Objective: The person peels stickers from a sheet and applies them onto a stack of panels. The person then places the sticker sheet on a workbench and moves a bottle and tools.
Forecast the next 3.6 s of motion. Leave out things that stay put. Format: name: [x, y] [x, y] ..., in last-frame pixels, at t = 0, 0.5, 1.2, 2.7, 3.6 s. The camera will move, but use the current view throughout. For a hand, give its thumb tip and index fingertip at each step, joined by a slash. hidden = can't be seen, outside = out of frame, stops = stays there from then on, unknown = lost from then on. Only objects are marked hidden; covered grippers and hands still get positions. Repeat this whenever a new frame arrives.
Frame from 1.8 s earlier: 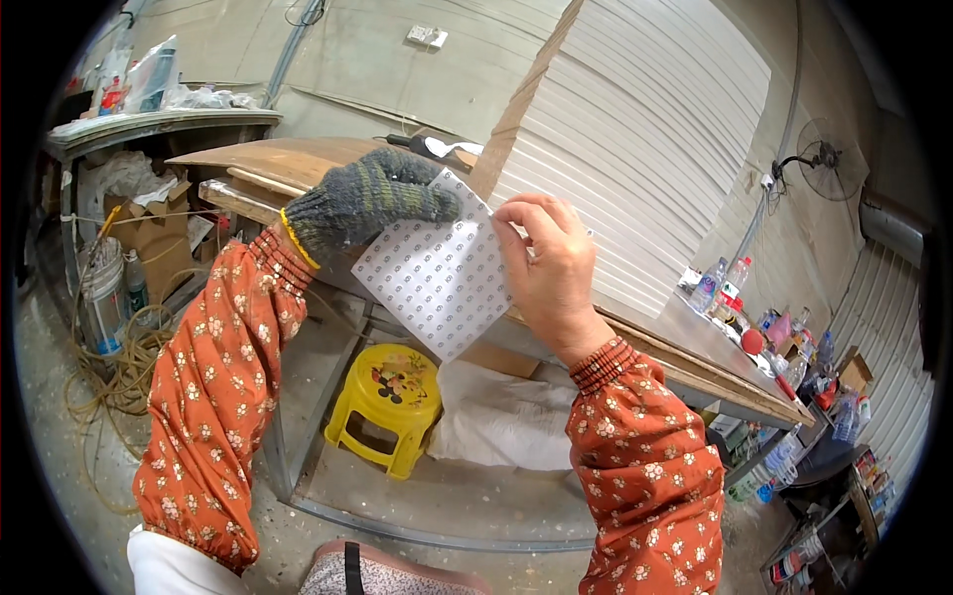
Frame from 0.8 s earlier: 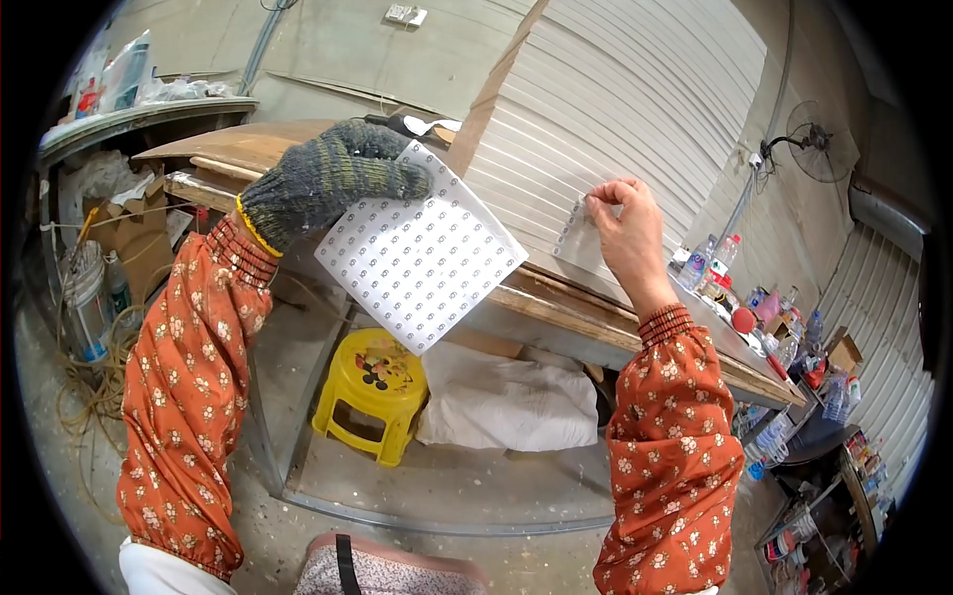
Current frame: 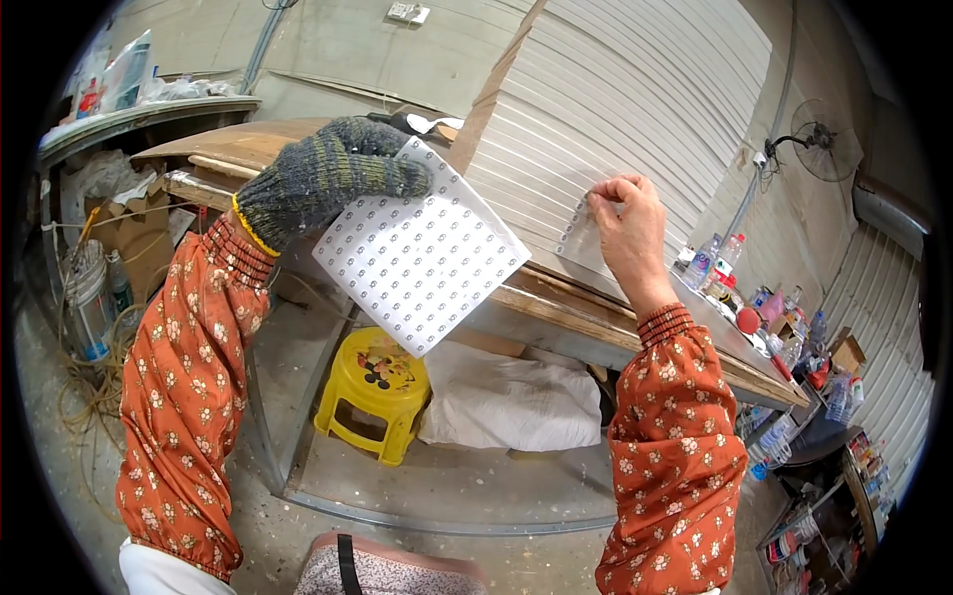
right hand: [592, 198]/[595, 197] [567, 184]/[574, 183] [469, 184]/[471, 182] [602, 193]/[606, 191] [594, 186]/[595, 181]

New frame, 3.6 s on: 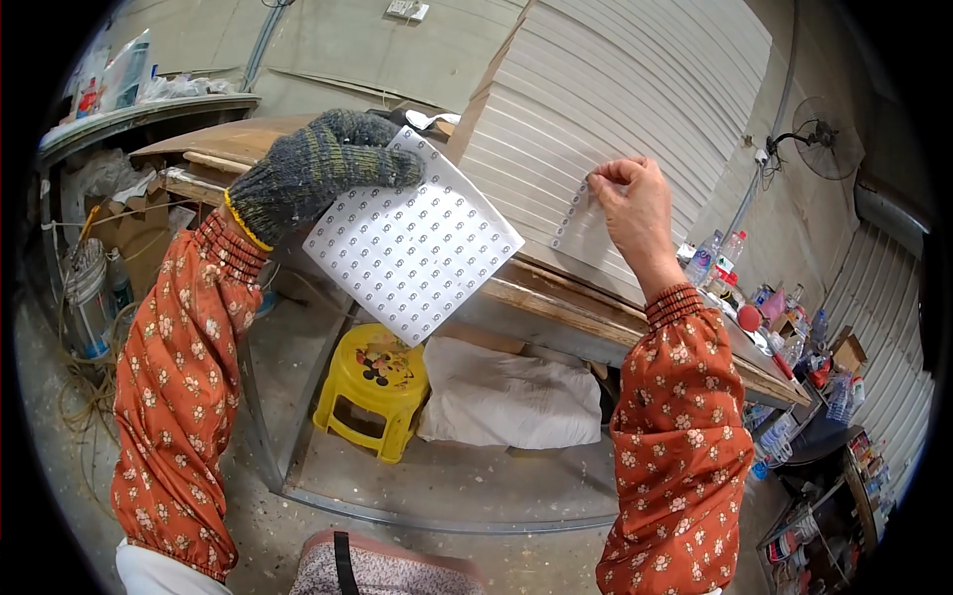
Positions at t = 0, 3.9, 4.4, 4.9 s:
right hand: [597, 181]/[598, 176] [604, 172]/[604, 171] [598, 176]/[638, 192] [456, 156]/[455, 150]

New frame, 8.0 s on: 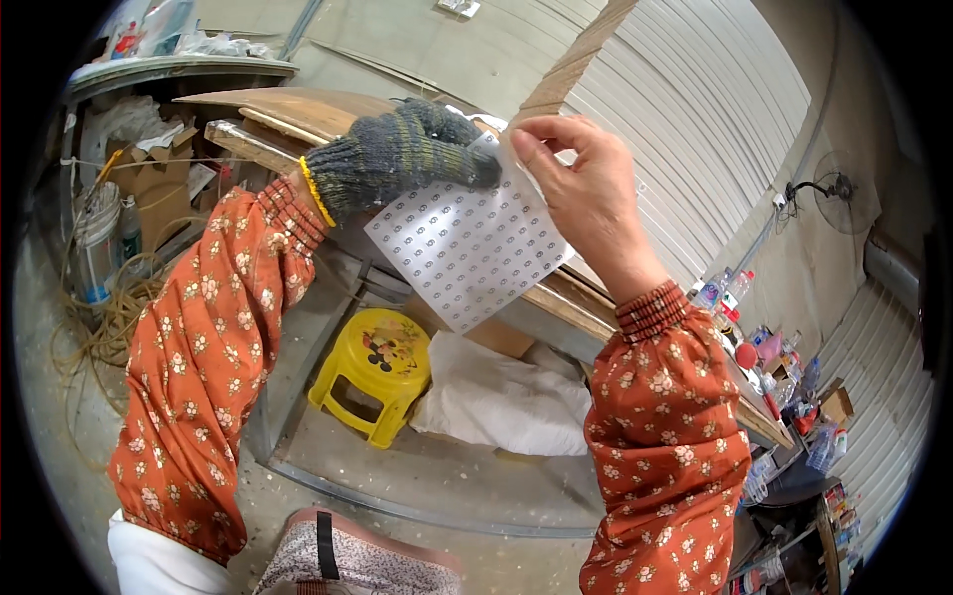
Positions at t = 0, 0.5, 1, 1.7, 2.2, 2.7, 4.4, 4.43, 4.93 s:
white sticker sheet: hidden [466, 249] [471, 238] [475, 240] [473, 241] [475, 238] [495, 210] [498, 208] [484, 218]
right hand: [524, 146]/[526, 141] [507, 153]/[509, 147] [550, 144]/[554, 140] [658, 188]/[658, 185] [655, 186]/[655, 182] [654, 181]/[655, 179] [575, 212]/[571, 194] [576, 211]/[570, 192] [553, 205]/[556, 175]

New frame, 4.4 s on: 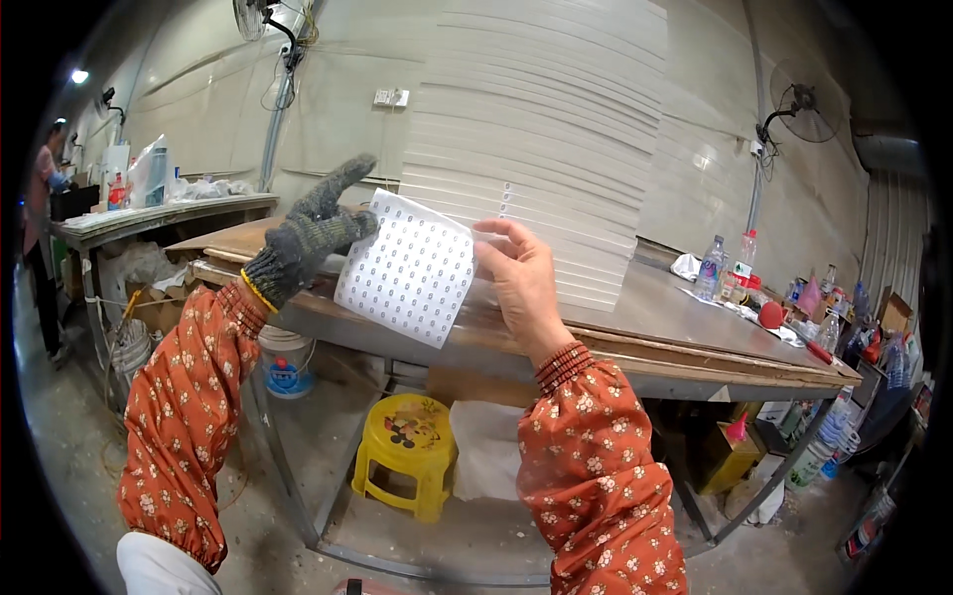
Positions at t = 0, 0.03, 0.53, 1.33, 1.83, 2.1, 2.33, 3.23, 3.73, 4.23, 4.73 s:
white sticker sheet: [407, 268] [407, 265] [395, 277] [397, 289] [398, 296] [397, 297] [394, 294] [399, 294] [402, 289] [417, 285] [419, 284]
left hand: [376, 226]/[379, 176] [376, 221]/[378, 168] [375, 231]/[392, 186] [392, 253]/[410, 202] [394, 251]/[414, 207] [391, 251]/[406, 217] [387, 245]/[400, 217] [384, 239]/[395, 222] [384, 229]/[396, 210] [381, 220]/[395, 204] [383, 219]/[396, 205]
right hand: [479, 242]/[475, 228] [480, 241]/[474, 227] [453, 244]/[450, 218] [425, 262]/[431, 214] [436, 256]/[437, 229] [438, 256]/[440, 231] [440, 253]/[448, 230] [451, 244]/[450, 236] [465, 235]/[465, 228] [473, 238]/[477, 230] [474, 241]/[480, 230]

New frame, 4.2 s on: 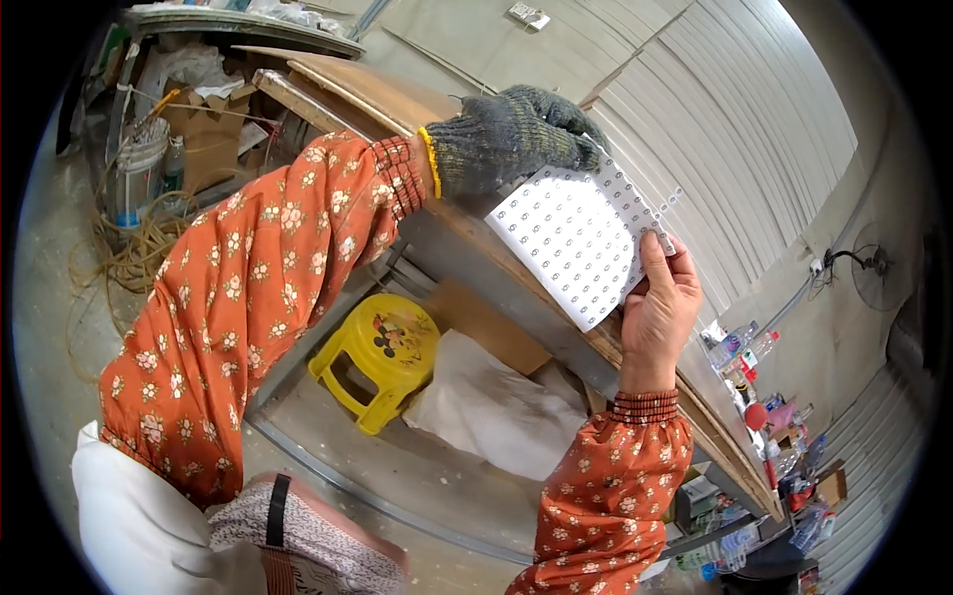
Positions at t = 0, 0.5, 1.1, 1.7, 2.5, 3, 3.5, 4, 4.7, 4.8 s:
white sticker sheet: [576, 238] [576, 237] [567, 246] [553, 251] stops
right hand: [655, 236]/[656, 228] [654, 239]/[657, 230] [649, 248]/[651, 238] [639, 236]/[637, 225] [646, 265]/[644, 255] [647, 272]/[652, 264] [644, 267]/[646, 261] [716, 223]/[718, 222] [708, 214]/[706, 214] [708, 213]/[705, 214]

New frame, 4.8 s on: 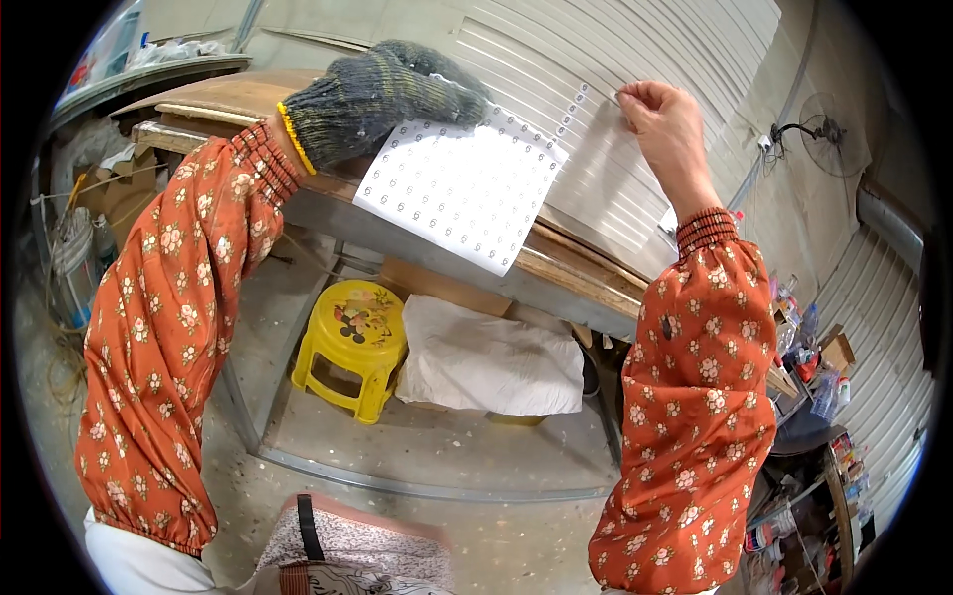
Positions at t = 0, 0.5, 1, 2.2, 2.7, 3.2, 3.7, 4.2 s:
right hand: [622, 97]/[620, 100] [620, 93]/[619, 94] [621, 96]/[621, 99] [633, 103]/[630, 101] [626, 110]/[624, 103] [609, 149]/[608, 101] [609, 136]/[615, 106] [552, 151]/[548, 140]

